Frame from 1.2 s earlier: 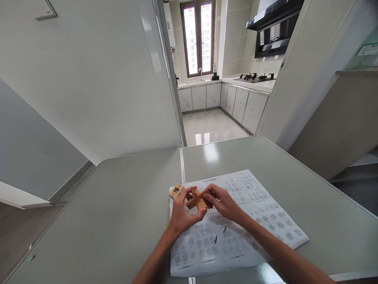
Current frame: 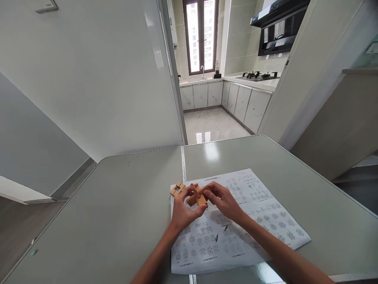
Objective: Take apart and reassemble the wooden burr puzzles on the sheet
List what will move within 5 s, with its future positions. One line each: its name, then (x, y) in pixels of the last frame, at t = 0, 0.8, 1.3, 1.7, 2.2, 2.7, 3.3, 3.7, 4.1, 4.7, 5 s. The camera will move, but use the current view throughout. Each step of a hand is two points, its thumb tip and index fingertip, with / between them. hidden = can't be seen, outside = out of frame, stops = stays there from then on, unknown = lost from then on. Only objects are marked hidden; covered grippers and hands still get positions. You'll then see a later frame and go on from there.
dark slotted wooden slat: (201, 200) (202, 201) (201, 191) (202, 190) (200, 188) (204, 197) hidden hidden hidden (193, 199) (193, 199)
dark wooden slat with a long slot: (193, 200) (202, 191) (205, 183) (203, 182) (209, 177) (210, 176) (202, 184) (200, 189) (200, 193) stops
dark notched wooden slat: (198, 192) (193, 193) (196, 182) (196, 182) (208, 174) (209, 172) (201, 180) (197, 186) (197, 192) (202, 198) (202, 196)
left hand: (204, 204)/(198, 186) (204, 210)/(198, 184) (200, 195)/(195, 188) (198, 196)/(194, 193) (193, 188)/(193, 190) (201, 198)/(197, 200) (189, 192)/(188, 194) (186, 188)/(187, 188) (196, 199)/(193, 179) (202, 215)/(196, 182) (203, 210)/(194, 182)
right hand: (205, 191)/(203, 194) (206, 193)/(206, 203) (208, 188)/(207, 197) (207, 189)/(207, 198) (213, 180)/(214, 187) (213, 179)/(214, 185) (207, 187)/(208, 194) (205, 192)/(207, 200) (205, 195)/(209, 203) (208, 198)/(215, 203) (209, 195)/(216, 201)

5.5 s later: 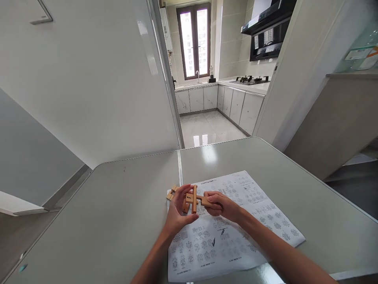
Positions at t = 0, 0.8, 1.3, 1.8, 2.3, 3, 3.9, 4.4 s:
dark wooden slat with a long slot: (194, 200) (184, 188) (198, 206) (195, 205) (190, 203) stops
dark notched wooden slat: (201, 200) (202, 187) (203, 187) (199, 194) (197, 198) stops
left hand: (198, 216)/(190, 186) (191, 196)/(178, 181) (199, 214)/(201, 195) (199, 212)/(200, 200) (191, 208)/(195, 191) (202, 225)/(207, 228) stops
right hand: (206, 199)/(214, 204) (208, 186)/(214, 195) (206, 191)/(213, 199) (204, 197)/(209, 206) (200, 204)/(205, 210) stops

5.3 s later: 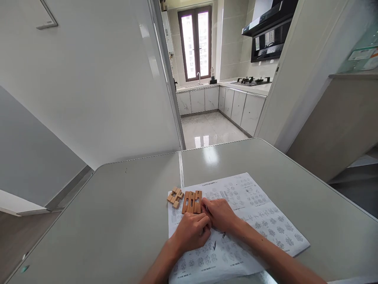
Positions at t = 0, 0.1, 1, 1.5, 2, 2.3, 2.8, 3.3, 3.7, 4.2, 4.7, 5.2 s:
dark slotted wooden slat: (186, 202) (186, 202) (186, 202) (186, 202) (188, 201) (189, 201) (192, 200) (180, 201) (171, 201) stops
dark wooden slat with a long slot: (191, 203) (191, 203) (191, 203) (191, 203) (193, 201) (194, 200) (196, 197) (187, 197) (177, 198) stops
dark notched wooden slat: (198, 201) (198, 201) (198, 201) (198, 201) (198, 200) (199, 199) (199, 196) (186, 190) (182, 191) stops
light notched wooden block: (172, 196) (172, 196) (175, 192) (174, 192) (197, 197) (201, 195) (206, 193) (204, 199) (201, 199) (193, 192) stops
light notched wooden block: (177, 194) (177, 194) (178, 192) (177, 192) (188, 193) (195, 195) (209, 197) (206, 204) (205, 208) (205, 207) (205, 207) (207, 198)
light notched wooden block: (177, 202) (177, 202) (180, 198) (179, 197) (188, 199) (195, 199) (210, 201) (210, 211) (211, 220) (211, 214) stops
left hand: (204, 227)/(209, 231) (203, 225)/(208, 230) (182, 196)/(175, 189) (180, 194)/(175, 188) (197, 205)/(193, 191) (204, 211)/(199, 193) (198, 205)/(198, 191) (191, 201)/(194, 194) (198, 202)/(200, 208) (193, 195)/(194, 205) (189, 192)/(197, 206) (190, 192)/(196, 206)
right hand: (204, 207)/(206, 212) (204, 207)/(206, 211) (204, 207)/(206, 212) (204, 206)/(206, 212) (201, 199)/(193, 190) (200, 199)/(193, 200) (209, 185)/(208, 194) (203, 193)/(208, 201) (201, 197)/(205, 205) (201, 197)/(206, 204) (201, 199)/(206, 205) (207, 188)/(209, 197)

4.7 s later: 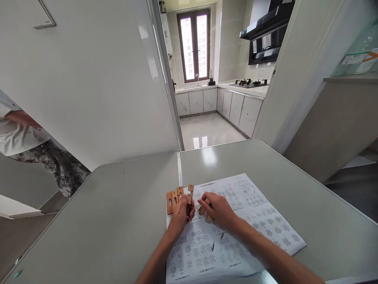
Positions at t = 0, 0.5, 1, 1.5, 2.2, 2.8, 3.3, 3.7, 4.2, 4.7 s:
light notched wooden block: (203, 208) (205, 199) (200, 190) (198, 196) (196, 200) (196, 195) (200, 201) stops
left hand: (187, 194)/(195, 207) (188, 194)/(194, 207) (190, 195)/(197, 205) (200, 203)/(199, 210) (201, 205)/(200, 206) (197, 201)/(196, 204) (189, 195)/(192, 197) (192, 196)/(195, 199) stops
right hand: (200, 200)/(204, 206) (205, 189)/(207, 199) (207, 190)/(200, 188) (204, 191)/(202, 197) (203, 196)/(203, 202) (205, 193)/(203, 196) (204, 193)/(203, 199) (205, 197)/(202, 200) (213, 210)/(206, 207) (210, 209)/(211, 209)

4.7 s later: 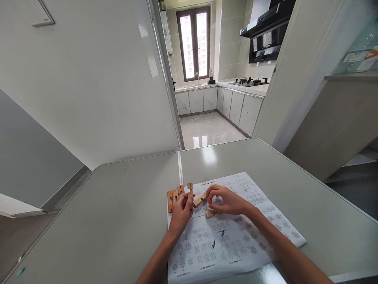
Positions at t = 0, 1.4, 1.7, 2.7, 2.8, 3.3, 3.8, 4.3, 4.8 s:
light notched wooden block: (190, 191) (196, 190) (196, 189) (195, 191) (195, 190) (197, 191) (192, 188) (197, 191) (204, 196)
light notched wooden block: (200, 200) hidden hidden hidden hidden hidden (200, 200) (204, 183) (204, 185)
light notched wooden block: (211, 212) (197, 193) (197, 195) (199, 198) (197, 197) (194, 198) (190, 194) (194, 198) (201, 203)
left hand: (194, 195)/(196, 198) (200, 200)/(201, 199) (200, 199)/(202, 201) (194, 195)/(197, 201) (194, 195)/(196, 201) (196, 196)/(197, 202) (192, 194)/(192, 199) (197, 198)/(195, 202) (202, 202)/(202, 206)
right hand: (211, 207)/(212, 207) (204, 198)/(201, 192) (204, 199)/(202, 194) (202, 201)/(199, 199) (201, 200)/(200, 198) (201, 200)/(202, 199) (204, 200)/(201, 197) (212, 183)/(204, 184) (214, 182)/(206, 185)

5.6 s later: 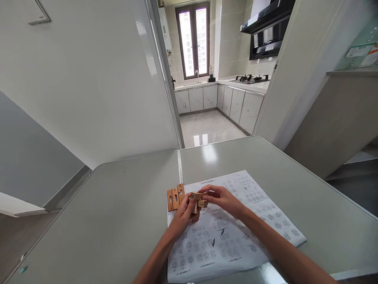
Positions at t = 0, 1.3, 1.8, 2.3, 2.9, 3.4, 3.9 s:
light notched wooden block: (196, 207) (194, 196) (191, 195) (193, 196) (191, 197) (194, 195) (193, 195)
left hand: (196, 198)/(200, 200) (191, 194)/(192, 189) (192, 195)/(192, 188) (188, 193)/(192, 188) (188, 191)/(193, 191) (190, 193)/(196, 189) (204, 206)/(198, 190)
right hand: (204, 198)/(199, 193) (202, 196)/(200, 196) (202, 197)/(200, 195) (202, 198)/(201, 196) (200, 200)/(201, 201) (201, 198)/(201, 199) (202, 197)/(202, 197)

